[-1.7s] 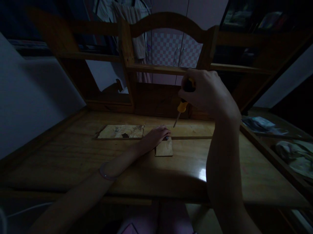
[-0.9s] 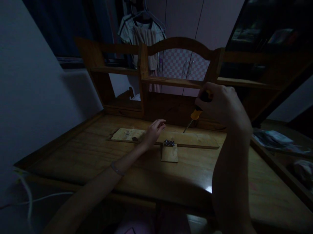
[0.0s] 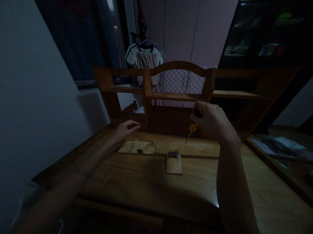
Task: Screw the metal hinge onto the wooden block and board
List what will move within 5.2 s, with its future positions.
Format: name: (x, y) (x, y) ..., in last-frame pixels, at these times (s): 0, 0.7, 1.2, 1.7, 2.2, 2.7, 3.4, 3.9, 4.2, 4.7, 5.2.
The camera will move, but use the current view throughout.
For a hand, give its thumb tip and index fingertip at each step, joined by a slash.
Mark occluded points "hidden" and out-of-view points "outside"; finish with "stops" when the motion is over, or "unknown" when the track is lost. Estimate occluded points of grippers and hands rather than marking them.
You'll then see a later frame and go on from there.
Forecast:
yellow and black screwdriver: (193, 127) (175, 132) (173, 134) (173, 133) (174, 134) (172, 135) stops
left hand: (139, 128)/(139, 127) (170, 153)/(171, 152) stops
right hand: (193, 115)/(194, 114) (175, 121)/(175, 120) (173, 123)/(174, 122) (174, 122)/(174, 122) (174, 123)/(174, 123) (172, 127)/(173, 126) (172, 123)/(170, 117) (169, 122)/(169, 119) (168, 121)/(168, 120) (169, 121)/(168, 120) (171, 123)/(169, 118)

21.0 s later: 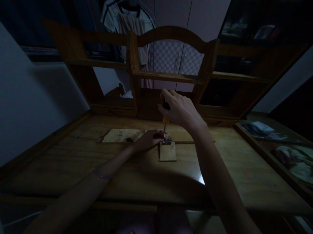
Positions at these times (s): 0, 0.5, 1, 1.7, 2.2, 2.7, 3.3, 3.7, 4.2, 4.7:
yellow and black screwdriver: (166, 119) (166, 119) (167, 120) (167, 119) (167, 119) (178, 112) (200, 104) (204, 104) (208, 104) (208, 104)
left hand: (164, 140)/(167, 135) (164, 140)/(167, 136) (164, 140)/(167, 136) (163, 140)/(167, 137) (164, 141)/(167, 136) (164, 140)/(166, 135) (160, 138)/(163, 140) (163, 138)/(164, 138) (159, 138)/(164, 138) (163, 138)/(160, 137)
right hand: (163, 105)/(162, 100) (163, 104)/(163, 102) (162, 103)/(164, 103) (164, 107)/(163, 103) (165, 107)/(163, 103) (179, 95)/(177, 91) (209, 83)/(207, 79) (214, 82)/(212, 78) (218, 81)/(216, 79) (219, 80)/(217, 78)

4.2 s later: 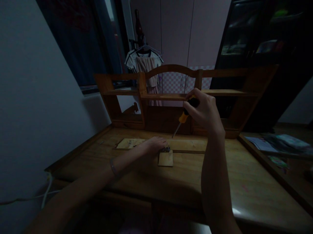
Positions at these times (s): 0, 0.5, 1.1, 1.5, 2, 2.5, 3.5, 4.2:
yellow and black screwdriver: (183, 118) (184, 118) (186, 117) (187, 118) (189, 118) (184, 120) (168, 129) (162, 132)
left hand: (160, 147)/(165, 147) (163, 147)/(162, 147) (164, 148)/(162, 148) (163, 147)/(161, 148) (143, 130)/(139, 133) unknown
right hand: (187, 102)/(186, 101) (188, 102)/(187, 100) (190, 102)/(189, 101) (191, 102)/(190, 101) (194, 102)/(193, 101) (186, 104)/(186, 103) (168, 119)/(167, 117) (162, 122)/(161, 120)

